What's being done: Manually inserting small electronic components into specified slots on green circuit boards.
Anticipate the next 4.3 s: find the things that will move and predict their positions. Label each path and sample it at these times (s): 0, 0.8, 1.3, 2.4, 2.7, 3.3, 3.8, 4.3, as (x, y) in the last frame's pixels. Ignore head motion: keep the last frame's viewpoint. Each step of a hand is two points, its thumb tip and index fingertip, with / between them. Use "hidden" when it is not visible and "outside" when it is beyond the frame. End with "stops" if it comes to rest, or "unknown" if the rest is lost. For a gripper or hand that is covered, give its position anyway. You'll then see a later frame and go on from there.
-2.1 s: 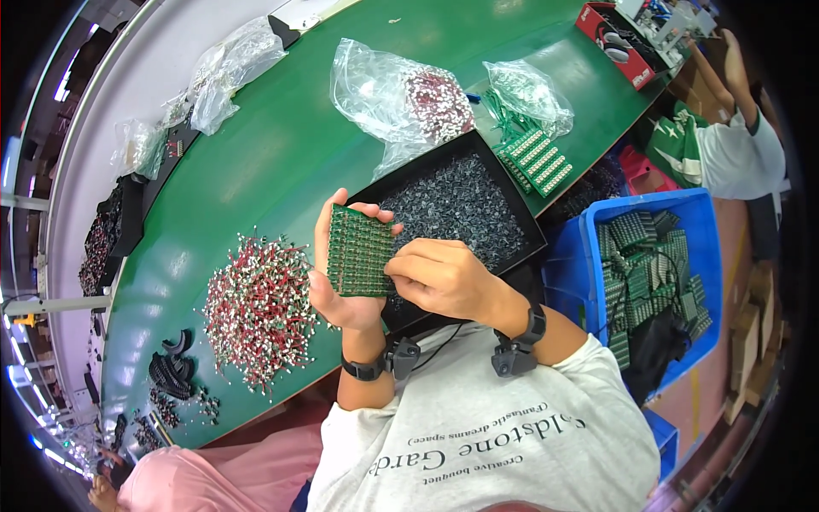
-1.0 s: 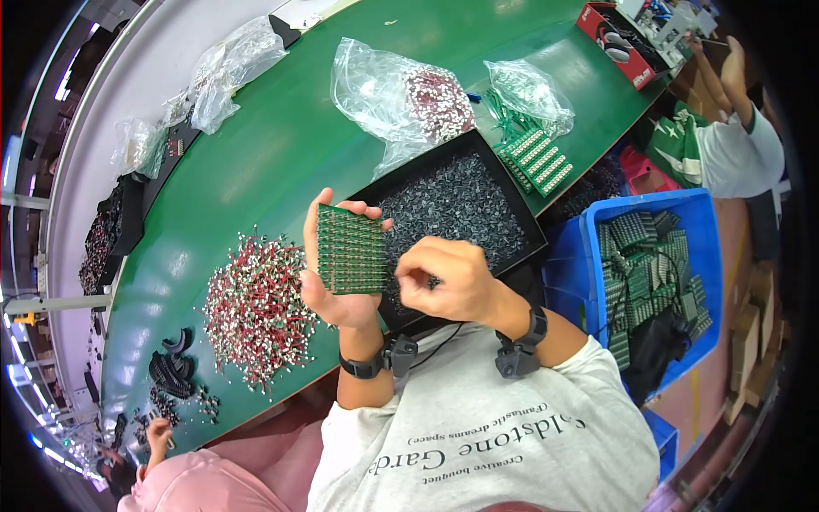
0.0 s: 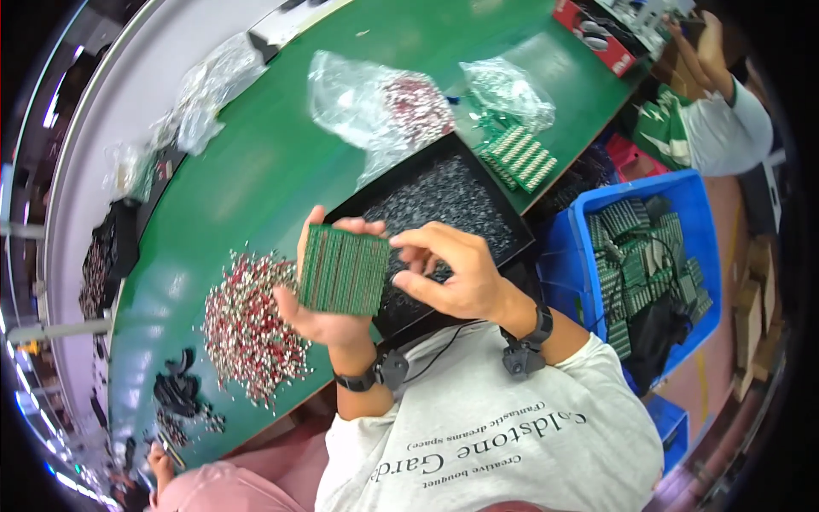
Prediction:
green circuit board panel: (343, 271) (523, 152) stops
green circuit board panel: hidden hidden hidden (600, 224) (623, 183) (332, 274) (396, 269) (421, 271)
left hand: (270, 294)/(320, 207) (318, 291)/(337, 237) (346, 272)/(347, 241) (380, 276)/(377, 254) (377, 289)/(359, 249) (342, 321)/(311, 209) (450, 312)/(381, 219) (465, 309)/(418, 224)
right hand: (400, 282)/(395, 248) (552, 152)/(548, 152) (564, 155)/(574, 153) (612, 215)/(619, 213) (640, 185)/(645, 171) (386, 250)/(382, 207) (405, 243)/(395, 225) (408, 233)/(400, 221)

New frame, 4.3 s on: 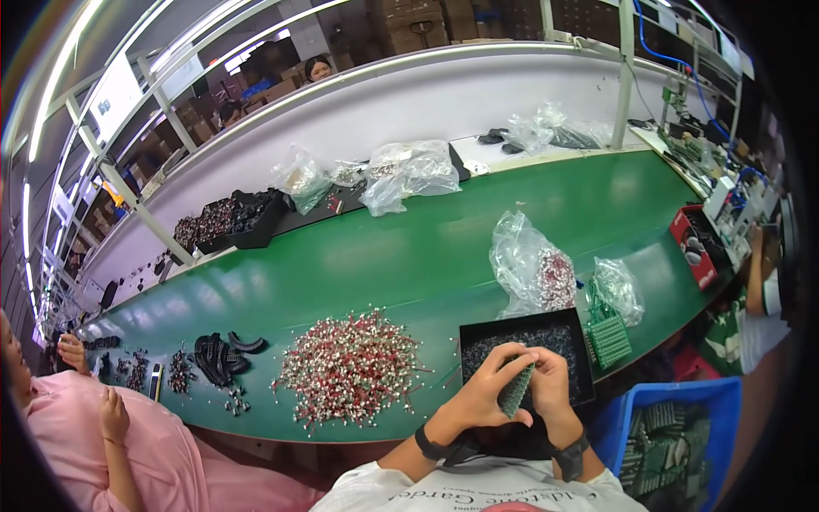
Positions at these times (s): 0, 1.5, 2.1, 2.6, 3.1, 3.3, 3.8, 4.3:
green circuit board panel: (516, 389) (501, 388) (501, 386) (497, 377) stops
left hand: (533, 424)/(536, 354) (524, 430)/(525, 354) (520, 428)/(513, 347) (514, 426)/(504, 338) (516, 425)/(505, 337) (518, 423)/(507, 335) (518, 418)/(496, 326) (519, 420)/(496, 328)
right hand: (517, 362)/(514, 352) (519, 365)/(515, 360) (497, 376)/(493, 371) (500, 367)/(493, 362) (499, 368)/(493, 362) (494, 374)/(489, 374) stops

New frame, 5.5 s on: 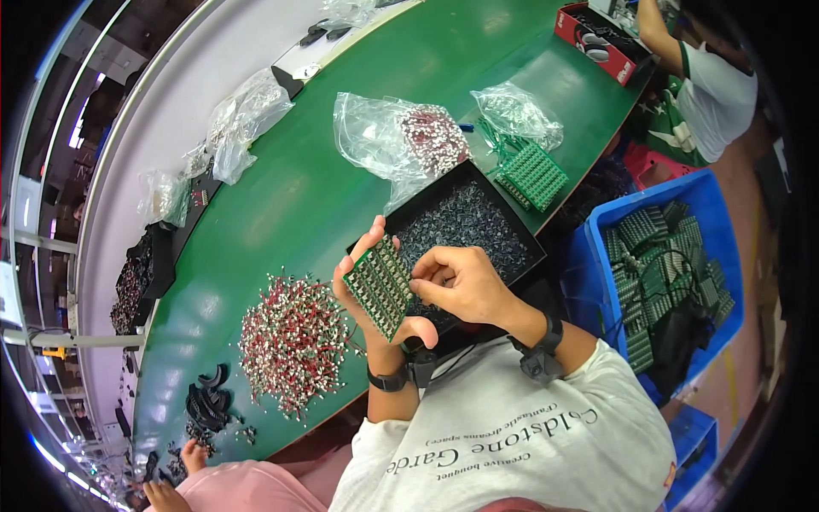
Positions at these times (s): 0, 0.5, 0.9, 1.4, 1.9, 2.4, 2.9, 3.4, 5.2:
green circuit board panel: (380, 287) (387, 293) (389, 294) (390, 296) (404, 297) (414, 309) (425, 295) (439, 293) (449, 294)
left hand: (443, 351)/(340, 254) (453, 339)/(352, 266) (454, 337)/(359, 268) (456, 342)/(355, 270) (463, 341)/(379, 274) (465, 338)/(399, 259) (474, 337)/(416, 246) (483, 342)/(435, 242) (473, 307)/(449, 241)
right hand: (417, 284)/(418, 275) (424, 285)/(422, 273) (416, 293)/(415, 287) (409, 283)/(404, 270) (423, 280)/(423, 277) (422, 267)/(422, 263) (442, 250)/(439, 241) (451, 240)/(446, 230) (436, 250)/(437, 251)

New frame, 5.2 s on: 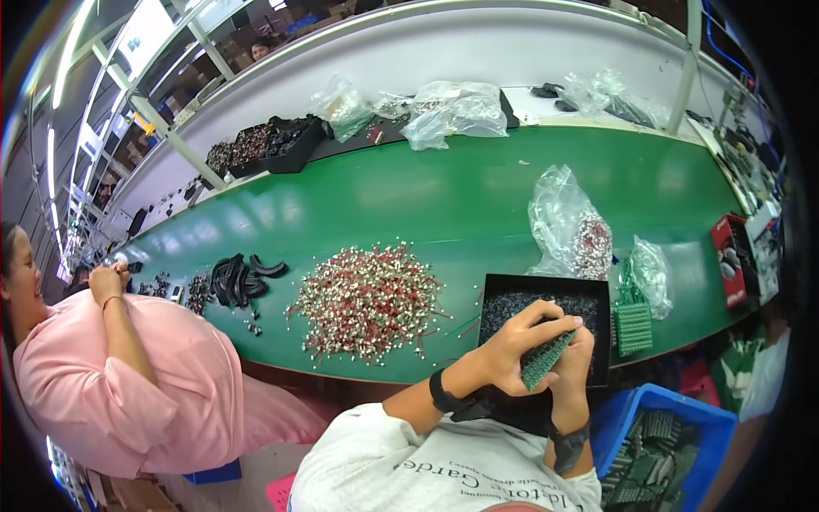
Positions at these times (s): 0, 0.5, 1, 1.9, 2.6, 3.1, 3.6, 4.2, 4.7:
green circuit board panel: (545, 360) (529, 361) (522, 337) (517, 321) (514, 323) (508, 310) (500, 307) (499, 316) (518, 311)
left hand: (549, 381)/(576, 324) (538, 379)/(563, 324) (539, 370)/(537, 295) (527, 354)/(525, 280) (526, 371)/(538, 289) (464, 362)/(517, 272) (438, 303)/(509, 256) (452, 288)/(512, 270) (510, 284)/(533, 285)
right hand: (548, 325)/(548, 326) (539, 336)/(538, 331) (528, 311)/(528, 305) (512, 315)/(514, 310) (525, 317)/(525, 320) (536, 320)/(536, 315) (503, 343)/(509, 333) (529, 328)/(535, 317) (511, 344)/(513, 336)

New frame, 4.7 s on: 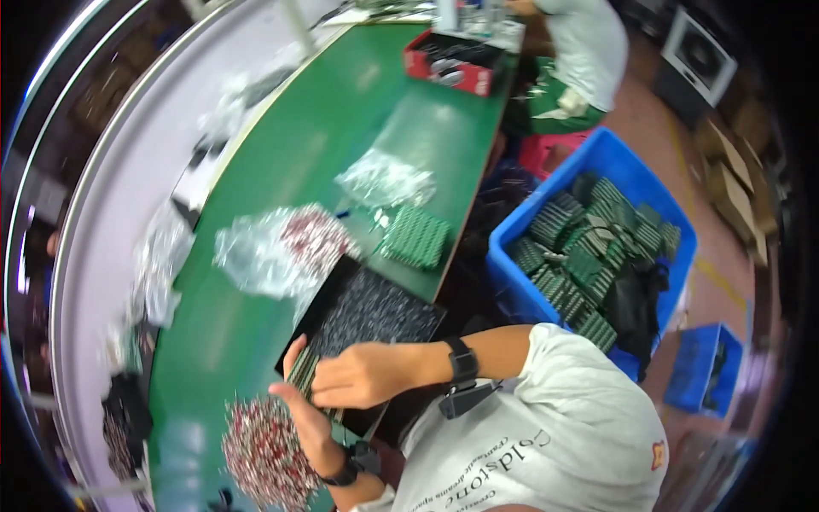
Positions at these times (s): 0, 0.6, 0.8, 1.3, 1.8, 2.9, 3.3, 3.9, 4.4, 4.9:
green circuit board panel: (307, 378) (319, 375) (323, 375) (318, 375) (325, 380) (322, 380) (329, 380) (326, 386) (319, 392) (321, 401)
left hand: (267, 388)/(300, 339) (278, 366)/(316, 332) (274, 365)/(316, 332) (270, 365)/(314, 333) (279, 362)/(326, 333) (269, 360)/(317, 335) (273, 360)/(321, 336) (268, 370)/(319, 342) (262, 384)/(308, 349) (263, 392)/(309, 356)
right hand: (336, 400)/(325, 398) (341, 392)/(331, 385) (340, 388)/(332, 381) (336, 381)/(332, 377) (336, 386)/(337, 383) (336, 384)/(340, 376) (349, 384)/(350, 376) (345, 386)/(343, 379) (347, 392)/(337, 381) (343, 393)/(340, 386)

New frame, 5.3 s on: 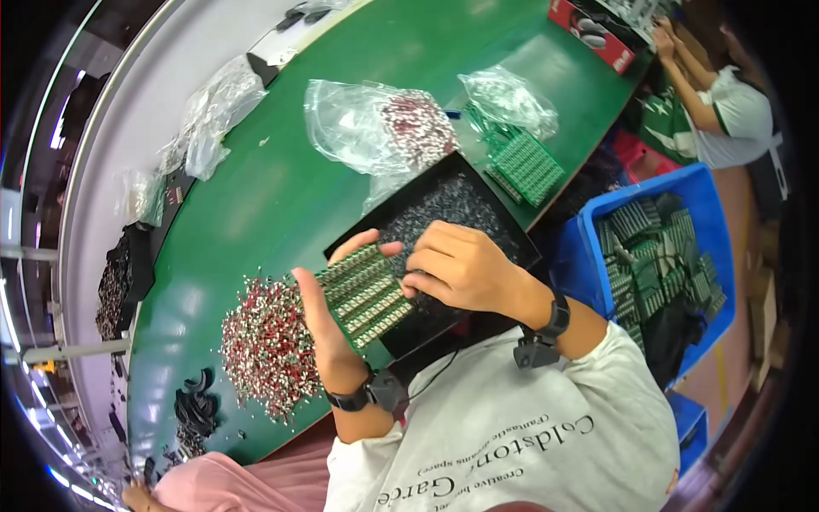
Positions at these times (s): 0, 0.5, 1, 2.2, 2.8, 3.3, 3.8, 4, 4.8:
green circuit board panel: (363, 296) (373, 293) (378, 301) (389, 296) (385, 294) (391, 304) (392, 298) (390, 304) (393, 313)
left hand: (291, 267)/(370, 236) (299, 265)/(377, 235) (305, 274)/(384, 242) (313, 265)/(395, 234) (318, 262)/(389, 232) (324, 269)/(393, 242) (328, 269)/(395, 238) (320, 272)/(392, 240) (334, 279)/(404, 245)
right hand: (413, 282)/(416, 273) (414, 279)/(412, 273) (405, 280)/(395, 272) (407, 275)/(404, 268) (401, 281)/(393, 270) (404, 282)/(395, 276) (400, 283)/(396, 274) (400, 284)/(396, 275) (390, 299)/(383, 294)

